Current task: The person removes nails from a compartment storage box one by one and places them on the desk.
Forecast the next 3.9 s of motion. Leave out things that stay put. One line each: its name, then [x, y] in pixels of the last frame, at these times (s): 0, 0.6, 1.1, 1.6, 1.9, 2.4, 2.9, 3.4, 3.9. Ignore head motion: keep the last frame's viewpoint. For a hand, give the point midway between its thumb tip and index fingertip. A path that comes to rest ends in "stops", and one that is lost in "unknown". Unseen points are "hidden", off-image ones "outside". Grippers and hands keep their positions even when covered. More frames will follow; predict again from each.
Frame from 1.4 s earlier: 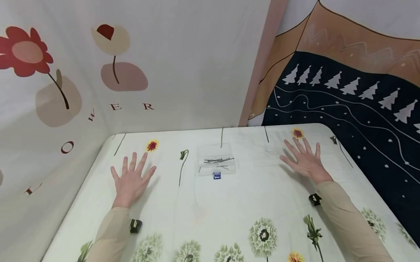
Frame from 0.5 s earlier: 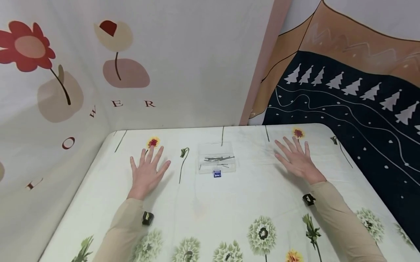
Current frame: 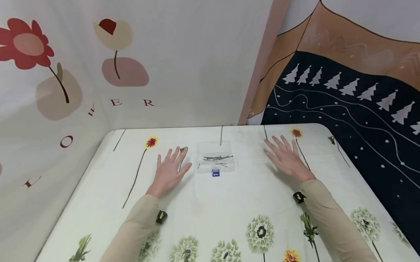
dark metal nail: [226, 157] [226, 157] [226, 157] [226, 157] [226, 157] [225, 157] [229, 157] [233, 152] [240, 148]
left hand: [182, 156] [196, 153] [201, 155] [200, 156] stops
right hand: [261, 147] [252, 146] [241, 144] [227, 149] [222, 156] [225, 159] [229, 154] [233, 150] [240, 146]

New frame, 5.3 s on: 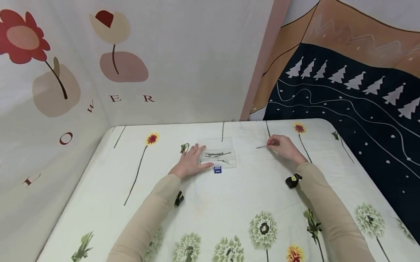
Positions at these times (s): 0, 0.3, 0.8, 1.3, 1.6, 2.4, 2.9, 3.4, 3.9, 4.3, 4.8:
right hand: [263, 146] [263, 145] [257, 145] [247, 145] [241, 146] [224, 148] [215, 153] [213, 155] [211, 158] [212, 158] [213, 155]

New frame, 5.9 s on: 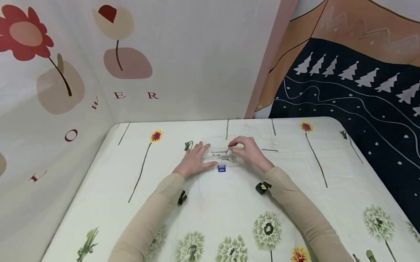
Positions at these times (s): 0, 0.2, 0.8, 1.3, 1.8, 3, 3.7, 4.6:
dark metal nail: [228, 151] [228, 152] [231, 153] [241, 149] [249, 146] [264, 149] [266, 151] hidden
right hand: [223, 147] [223, 148] [229, 149] [240, 145] [248, 142] [266, 147] [267, 149] [238, 151]

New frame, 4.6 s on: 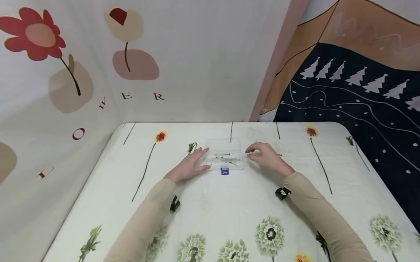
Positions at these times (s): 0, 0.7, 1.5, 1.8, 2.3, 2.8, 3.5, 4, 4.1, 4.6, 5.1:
dark metal nail: hidden hidden hidden hidden hidden hidden hidden [227, 160] [228, 160] [230, 159] [233, 152]
right hand: [242, 154] [225, 158] [219, 161] [218, 161] [219, 162] [218, 162] [219, 162] [219, 162] [219, 163] [220, 161] [221, 153]

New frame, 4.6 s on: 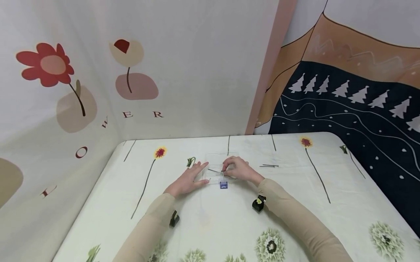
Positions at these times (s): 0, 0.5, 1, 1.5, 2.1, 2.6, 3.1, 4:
dark metal nail: [227, 170] [229, 163] [235, 163] [243, 163] [254, 162] [263, 161] [267, 161] hidden
right hand: [218, 173] [219, 165] [225, 164] [234, 163] [245, 162] [254, 161] [257, 162] [248, 160]

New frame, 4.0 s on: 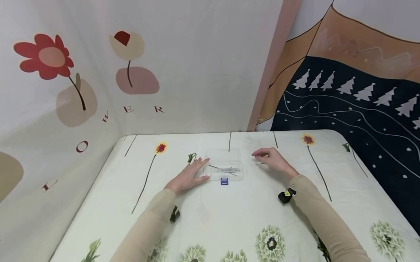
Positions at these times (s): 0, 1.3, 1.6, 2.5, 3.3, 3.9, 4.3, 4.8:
dark metal nail: hidden hidden [229, 169] [229, 167] [239, 163] [250, 158] [255, 157] [263, 157]
right hand: [249, 157] [227, 165] [225, 168] [227, 168] [240, 160] [250, 155] [256, 153] [264, 153]

